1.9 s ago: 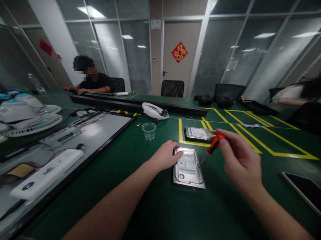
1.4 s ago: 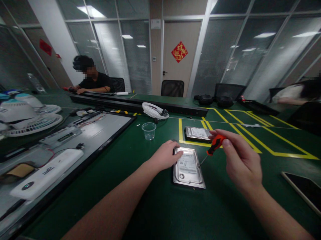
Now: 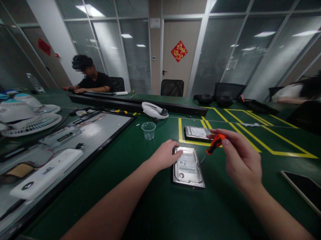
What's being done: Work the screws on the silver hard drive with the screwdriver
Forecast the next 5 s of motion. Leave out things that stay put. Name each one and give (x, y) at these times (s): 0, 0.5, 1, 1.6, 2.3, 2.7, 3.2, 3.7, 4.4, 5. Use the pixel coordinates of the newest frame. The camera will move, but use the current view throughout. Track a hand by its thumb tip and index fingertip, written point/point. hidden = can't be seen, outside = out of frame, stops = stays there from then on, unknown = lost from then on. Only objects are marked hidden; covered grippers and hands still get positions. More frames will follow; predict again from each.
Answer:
right hand: (223, 140)/(216, 131) (217, 141)/(217, 132) (212, 142)/(216, 132) (213, 142)/(216, 131) (213, 142)/(217, 132) (219, 141)/(217, 131) (222, 140)/(215, 131) (212, 142)/(216, 131) (216, 141)/(216, 131) (213, 142)/(217, 131)

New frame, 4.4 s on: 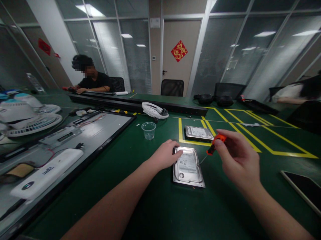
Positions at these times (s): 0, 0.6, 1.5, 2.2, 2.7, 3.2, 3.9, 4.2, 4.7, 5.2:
right hand: (216, 141)/(216, 131) (213, 142)/(218, 132) (222, 140)/(217, 131) (222, 140)/(217, 130) (223, 139)/(217, 131) (217, 141)/(217, 132) (223, 140)/(218, 132) (214, 142)/(220, 130) (222, 140)/(217, 129) (220, 142)/(216, 130)

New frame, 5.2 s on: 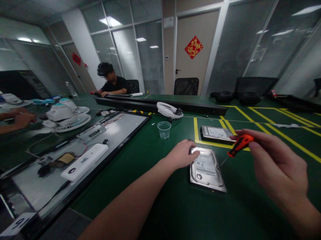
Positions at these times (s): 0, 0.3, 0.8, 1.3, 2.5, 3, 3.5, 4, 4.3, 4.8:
orange and black screwdriver: (234, 151) (236, 151) (238, 152) (237, 152) (236, 152) (236, 150) (239, 151) (240, 150) stops
right hand: (249, 143)/(244, 130) (241, 145)/(243, 131) (238, 145)/(245, 132) (241, 145)/(246, 135) (249, 142)/(242, 131) (251, 141)/(242, 130) (241, 144)/(245, 131) (248, 144)/(248, 132) (253, 143)/(249, 132) (252, 143)/(248, 132)

